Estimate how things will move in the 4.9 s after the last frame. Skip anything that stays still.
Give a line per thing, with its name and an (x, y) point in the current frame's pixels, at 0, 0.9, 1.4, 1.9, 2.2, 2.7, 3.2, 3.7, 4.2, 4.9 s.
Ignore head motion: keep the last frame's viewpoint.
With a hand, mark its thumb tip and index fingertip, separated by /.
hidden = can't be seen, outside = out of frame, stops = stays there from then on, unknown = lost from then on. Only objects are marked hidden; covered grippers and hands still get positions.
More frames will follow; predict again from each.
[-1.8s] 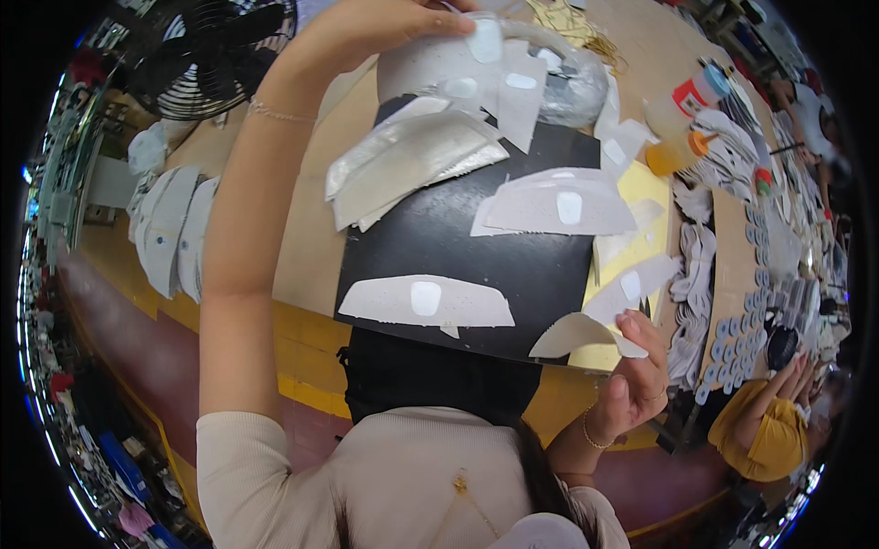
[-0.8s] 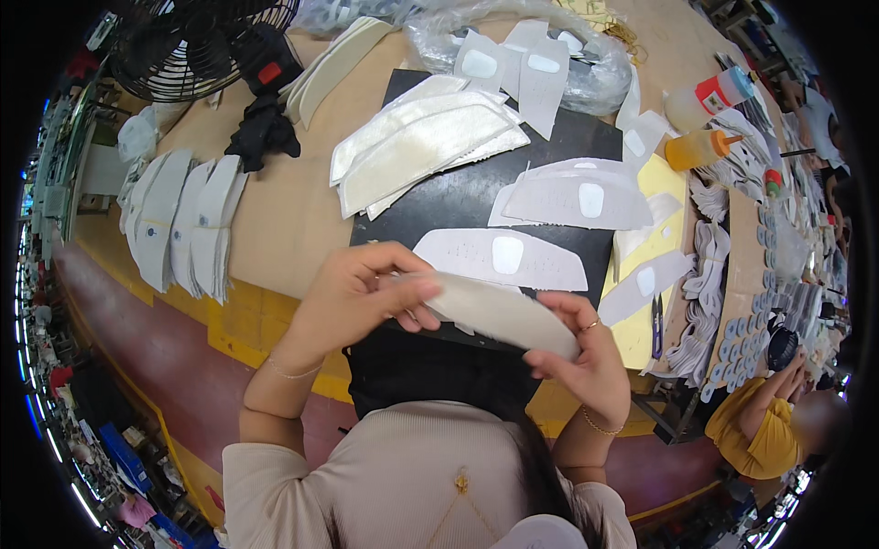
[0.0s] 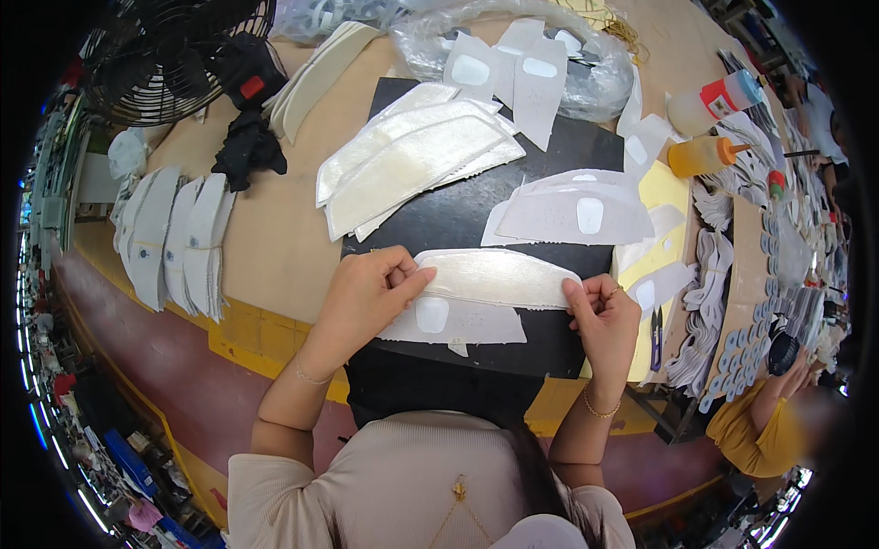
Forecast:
cream curved fabric strip: (497, 279) (495, 276) (494, 276) (498, 276) (493, 274) (501, 272) (488, 230) (409, 154) stops
cream curved fabric strip: hidden hidden hidden hidden hidden (638, 242) (691, 321) (537, 271) (505, 301) (433, 320)
left hand: (432, 271)/(411, 286) (429, 270)/(409, 281) (428, 271)/(405, 278) (474, 314)/(481, 252) (446, 318)/(432, 247) (452, 288)/(432, 246) (437, 236)/(431, 203) (485, 277)/(496, 253) (442, 293)/(457, 279) (371, 315)/(357, 327)
right hand: (567, 280)/(573, 298) (566, 280)/(576, 297) (563, 284)/(579, 291) (480, 327)/(504, 260) (523, 336)/(555, 279) (618, 290)/(631, 276) (717, 352)/(717, 351) (487, 369)/(503, 327) (573, 322)/(569, 302) (509, 323)/(517, 332)

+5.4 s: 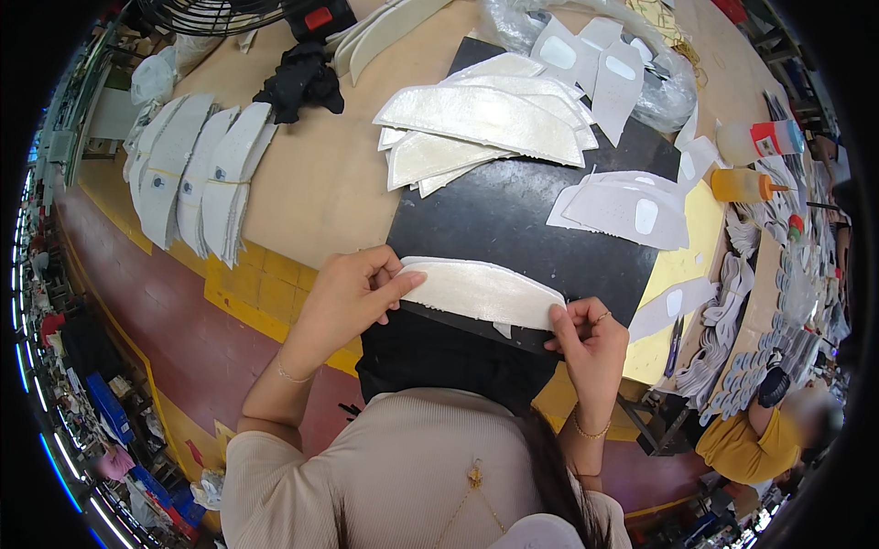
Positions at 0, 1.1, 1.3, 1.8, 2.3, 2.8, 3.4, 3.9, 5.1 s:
cream curved fabric strip: (481, 291) (467, 289) (471, 290) (516, 289) (518, 287) (539, 288) (539, 290) (487, 109) (487, 109)
cream curved fabric strip: hidden hidden hidden hidden hidden (502, 304) (692, 381) (675, 371) (547, 316)
left hand: (420, 277)/(396, 288) (429, 294)/(406, 246) (456, 323)/(470, 265) (545, 334)/(558, 267) (442, 274)/(418, 213) (479, 297)/(477, 251) (495, 282)/(496, 245) (587, 236)/(606, 177) (481, 286)/(472, 279)
right hand: (554, 306)/(558, 319) (503, 329)/(538, 272) (447, 357)/(475, 273) (565, 371)/(629, 290) (537, 341)/(584, 289) (512, 316)/(520, 278) (726, 425)/(733, 404) (701, 379)/(732, 348) (592, 342)/(584, 344)

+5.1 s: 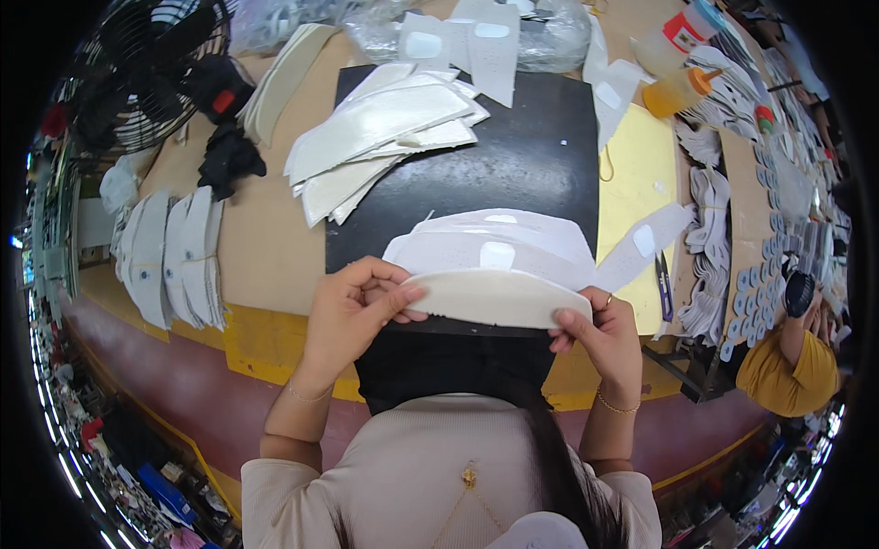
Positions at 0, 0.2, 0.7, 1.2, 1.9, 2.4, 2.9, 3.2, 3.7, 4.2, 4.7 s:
cream curved fabric strip: (494, 298) (494, 275) (493, 272) (491, 269) (488, 267) (483, 271) (486, 265) (470, 260) (470, 260) (491, 267) (375, 127)
cream curved fabric strip: hidden hidden hidden hidden hidden hidden hidden (463, 299) (483, 316) (632, 337) (575, 361)
left hand: (415, 288)/(409, 284) (418, 261)/(407, 263) (424, 253)/(410, 261) (424, 251)/(410, 261) (413, 258)/(388, 237) (434, 308)/(417, 239) (432, 286)/(428, 244) (446, 326)/(461, 303) (444, 312)/(451, 300) (439, 274)/(427, 241) (342, 201)/(318, 161)
right hand: (555, 312)/(553, 316) (561, 289)/(562, 302) (556, 284)/(563, 303) (555, 282)/(563, 301) (555, 285)/(584, 264) (512, 340)/(534, 271) (484, 313)/(484, 273) (482, 297)/(458, 255) (482, 309)/(478, 281) (646, 368)/(646, 363) (572, 356)/(578, 334)

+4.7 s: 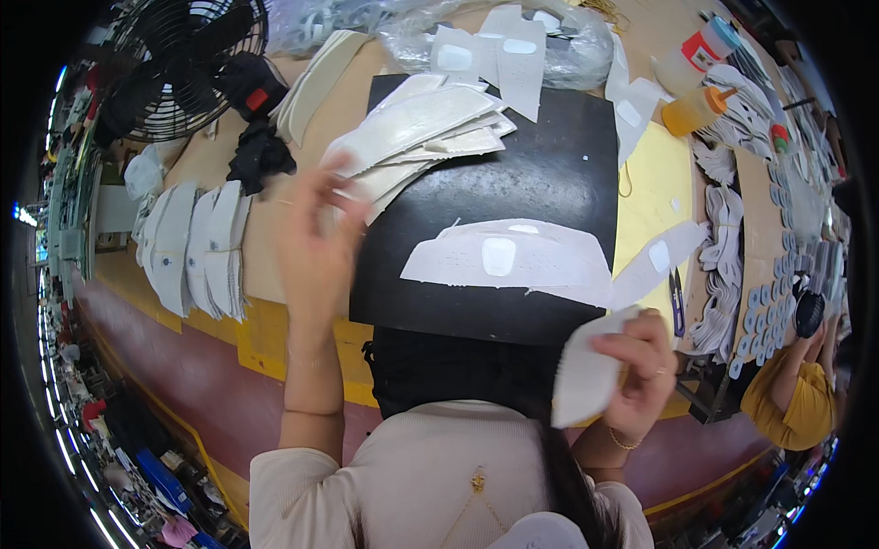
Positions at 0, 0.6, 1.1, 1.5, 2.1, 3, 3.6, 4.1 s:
cream curved fabric strip: (588, 368) (483, 340) (512, 329) (523, 329) (511, 304) (503, 270) stops
cream curved fabric strip: hidden hidden (628, 416) (579, 343) (584, 393) (563, 321) stops
left hand: (371, 202)/(349, 162) (484, 340)/(502, 321) (453, 311)/(451, 287) (489, 339)/(471, 312) (445, 317)/(443, 310) (427, 268)/(418, 280) stops
right hand: (585, 363)/(591, 341) (511, 361)/(509, 354) (632, 395)/(647, 380) (594, 326)/(610, 320) (582, 366)/(588, 340) (583, 275)/(588, 287) (578, 269)/(589, 286) (577, 268)/(589, 285)

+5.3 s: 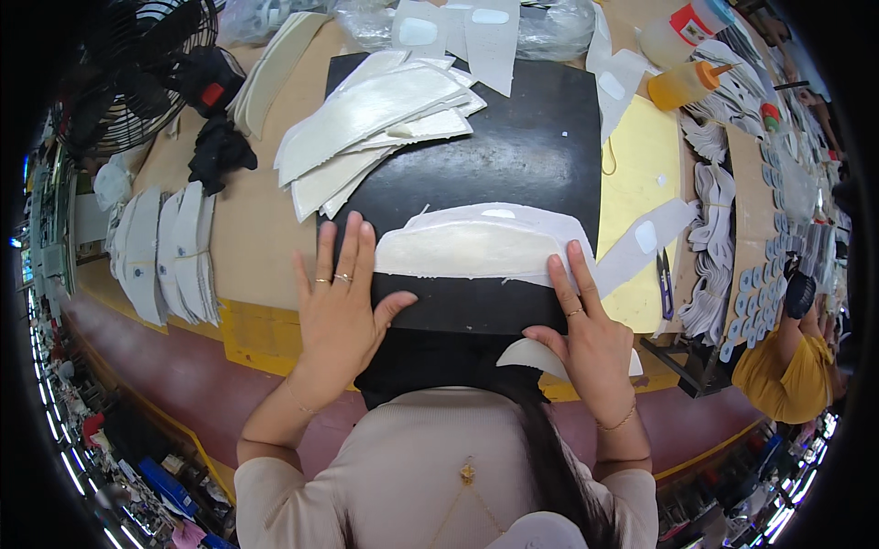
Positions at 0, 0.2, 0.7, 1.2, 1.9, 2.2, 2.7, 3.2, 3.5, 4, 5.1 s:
cream curved fabric strip: (467, 253) (477, 246) (468, 190) (336, 94) stops
cream curved fabric strip: (538, 357) (540, 353) (551, 371) (513, 356) (502, 298) (515, 268) (511, 252) (509, 253) (509, 252) (508, 252) (491, 252)
left hand: (407, 293)/(367, 226) (425, 271)/(389, 209) (382, 212)/(361, 201) (493, 355)/(496, 332) (450, 279)/(461, 266) (450, 249)/(444, 242) (452, 229)/(437, 233) (451, 227)/(435, 233) (449, 227)/(436, 233) (450, 228)/(437, 232) (468, 297)/(501, 244)
right hand: (532, 332)/(555, 257) (527, 311)/(550, 250) (552, 313)/(557, 286) (518, 310)/(530, 284) (572, 300)/(568, 294) (584, 280)/(582, 277) (582, 261)/(583, 263) (579, 260)/(582, 264) (580, 259)/(583, 263) (577, 259)/(583, 263) (493, 293)/(493, 239)

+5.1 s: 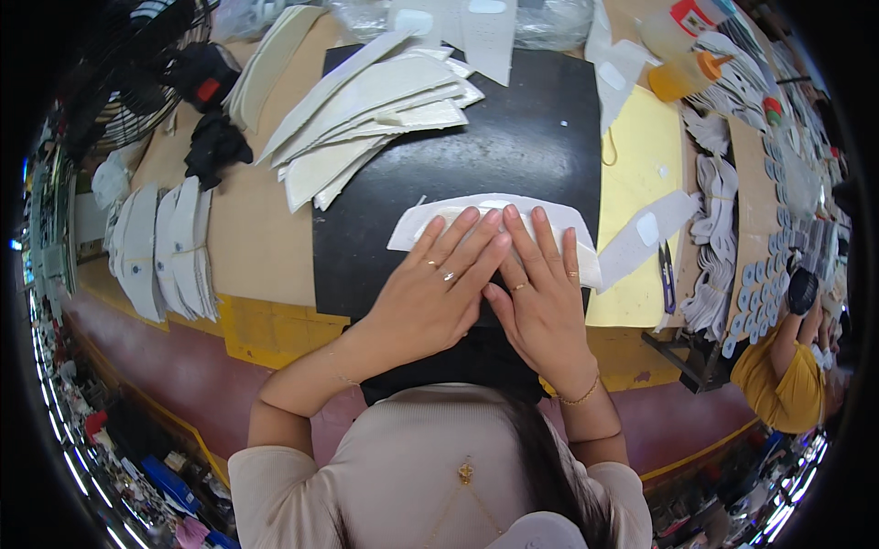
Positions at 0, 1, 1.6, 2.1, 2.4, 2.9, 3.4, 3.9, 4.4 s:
cream curved fabric strip: (492, 244) (469, 239) (467, 236) (464, 238) (488, 240) (491, 223) (357, 104) stops
cream curved fabric strip: hidden hidden (475, 358) (466, 312) (512, 275) (518, 343) (473, 293) (451, 228) (454, 229)
left hand: (467, 290)/(501, 235) (414, 261)/(401, 209) (408, 252)/(390, 210) (419, 278)/(397, 214) (425, 261)/(403, 202) (410, 232)/(394, 214) (445, 304)/(439, 258) (391, 241)/(374, 272) (394, 243)/(369, 273)
right hand: (493, 286)/(494, 230) (522, 281)/(540, 234) (527, 340)/(505, 320) (521, 311)/(511, 293) (583, 301)/(570, 284) (552, 328)/(527, 307) (531, 299)/(530, 286) (535, 209)/(544, 177) (538, 213)/(546, 182)

